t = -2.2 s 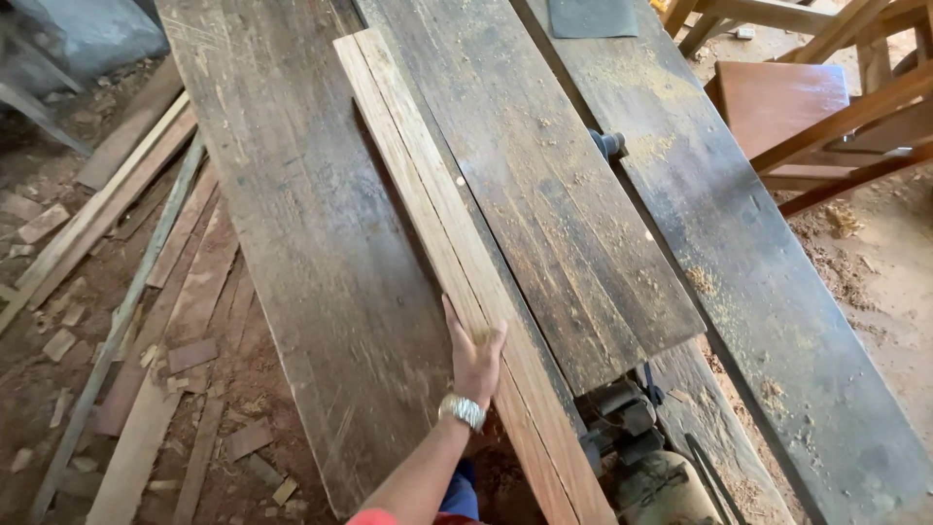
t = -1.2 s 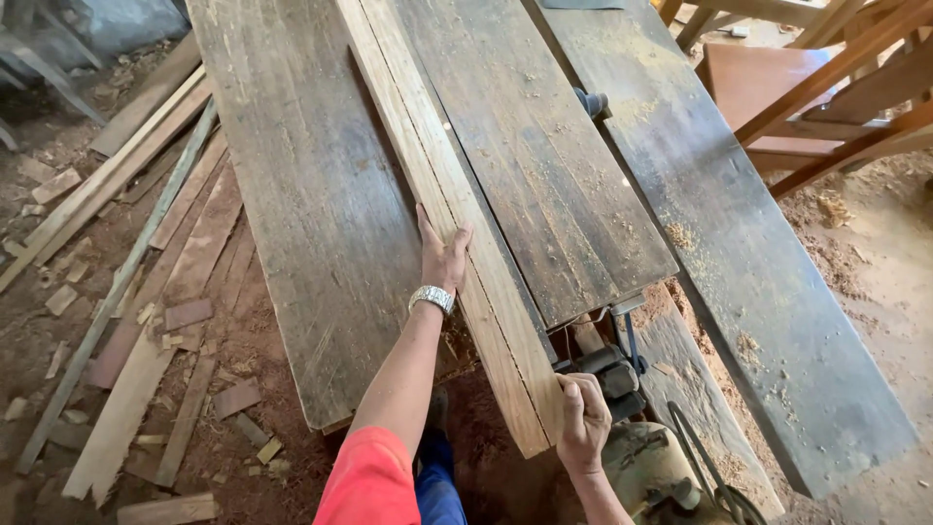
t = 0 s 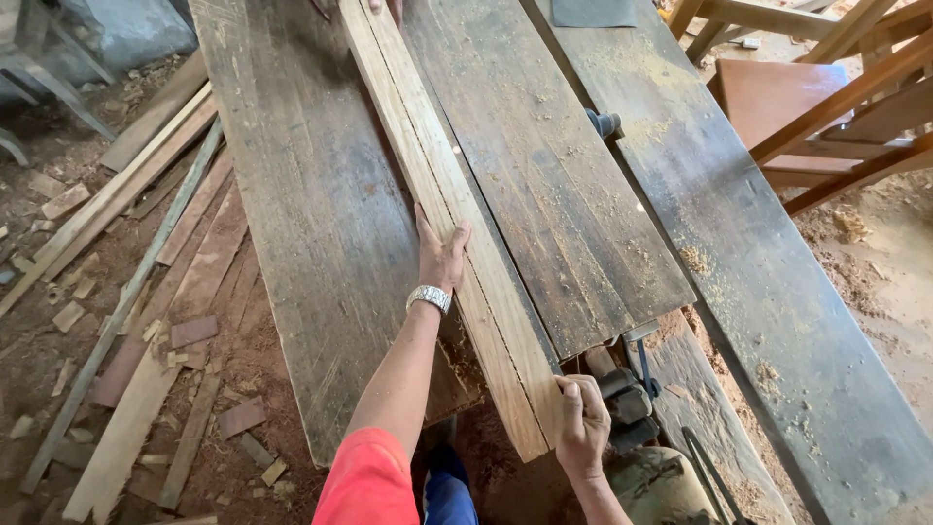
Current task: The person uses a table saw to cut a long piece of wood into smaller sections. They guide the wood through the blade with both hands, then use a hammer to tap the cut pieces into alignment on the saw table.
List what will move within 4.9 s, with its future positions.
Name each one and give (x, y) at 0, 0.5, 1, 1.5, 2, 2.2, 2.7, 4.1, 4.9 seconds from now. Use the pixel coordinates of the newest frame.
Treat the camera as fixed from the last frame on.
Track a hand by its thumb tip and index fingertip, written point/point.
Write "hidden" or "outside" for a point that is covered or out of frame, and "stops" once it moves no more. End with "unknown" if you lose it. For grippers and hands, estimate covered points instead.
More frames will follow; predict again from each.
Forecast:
long pale wooden beam: (442, 193) (435, 189) (431, 181) (426, 175) (424, 170) (421, 164) (398, 211) (393, 199) (396, 198)
left hand: (467, 223)/(412, 203) (463, 218)/(408, 199) (458, 216)/(404, 199) (455, 214)/(400, 198) (453, 212)/(398, 195) (451, 209)/(396, 192) (400, 199)/(350, 184) (434, 272)/(381, 249) (434, 267)/(381, 244)
right hand: (571, 383)/(557, 383) (569, 377)/(556, 376) (568, 374)/(554, 375) (565, 369)/(550, 369) (563, 366)/(549, 367) (562, 363)/(545, 365) (523, 333)/(523, 328) (460, 281)/(467, 273) (460, 276)/(466, 269)

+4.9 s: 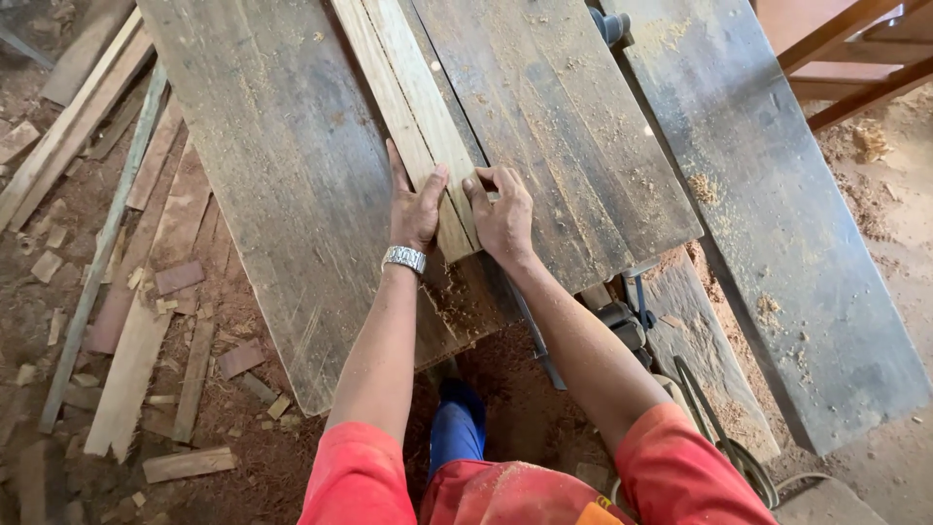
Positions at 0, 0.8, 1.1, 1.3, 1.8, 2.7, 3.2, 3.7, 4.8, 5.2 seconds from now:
long pale wooden beam: (397, 80) (405, 82) (399, 81) (400, 83) (399, 76) (386, 45) (390, 45) (384, 38) (372, 23) (365, 10)
left hand: (441, 169)/(383, 139) (445, 160)/(386, 128) (442, 157)/(384, 126) (444, 152)/(383, 118) (451, 137)/(391, 103) (432, 123)/(374, 91) (436, 118)/(376, 86) (434, 116)/(374, 85) (425, 95)/(368, 67) (425, 91)/(367, 63)
right hand: (470, 180)/(478, 173) (471, 173)/(481, 167) (466, 168)/(478, 162) (471, 166)/(480, 162) (473, 155)/(481, 153) (458, 138)/(469, 133) (461, 134)/(472, 130) (457, 131)/(471, 126) (448, 112)/(461, 108) (448, 108)/(461, 102)

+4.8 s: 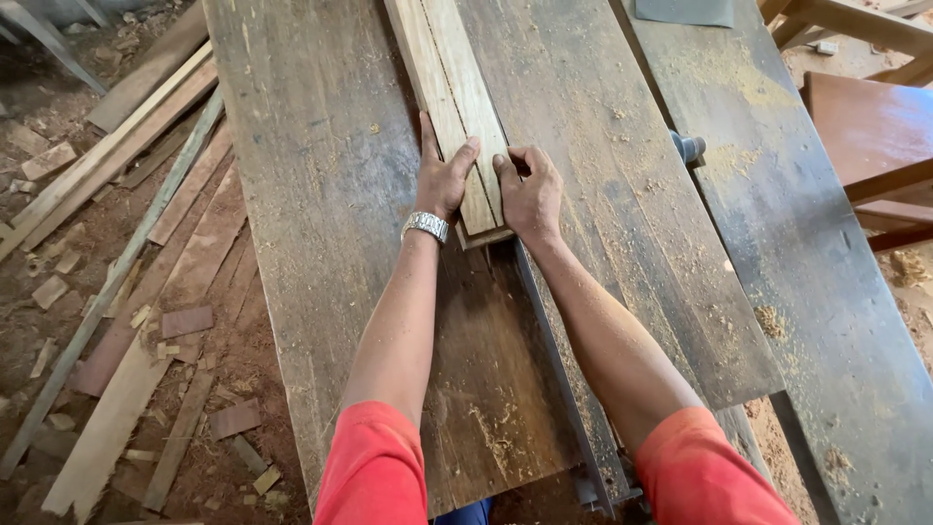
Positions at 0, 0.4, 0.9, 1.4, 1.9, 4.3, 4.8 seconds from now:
long pale wooden beam: (440, 73) (435, 60) (432, 45) (424, 10) outside stops
left hand: (476, 142)/(419, 114) (477, 138)/(419, 110) (451, 131)/(408, 110) (390, 361)/(341, 334) (371, 346)/(333, 323) outside unknown
right hand: (499, 158)/(510, 155) (499, 154)/(510, 151) (503, 144)/(512, 143) (507, 98)/(517, 100) (695, 168)/(699, 174) (696, 380)/(696, 382) outside

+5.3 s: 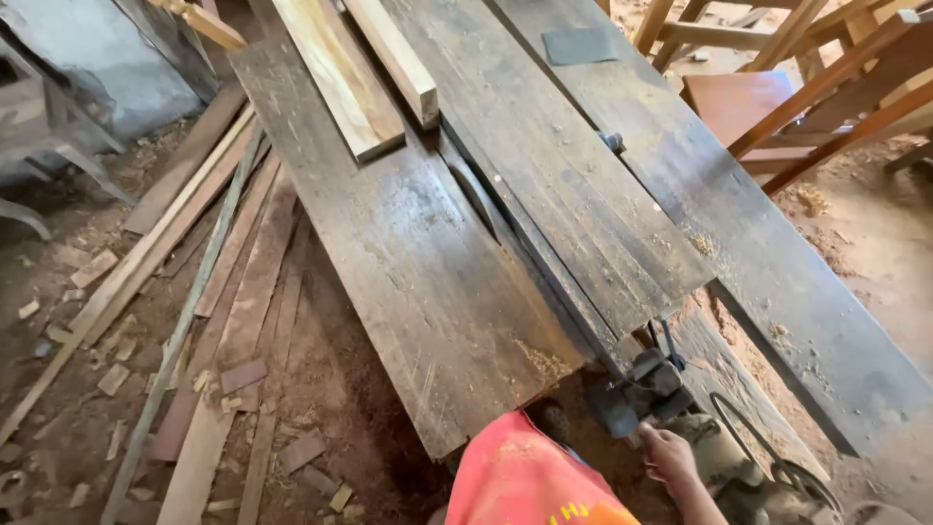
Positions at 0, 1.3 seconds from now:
left hand: (461, 508)/(465, 495) (430, 487)/(440, 477)
right hand: (646, 419)/(640, 432) (610, 451)/(607, 458)

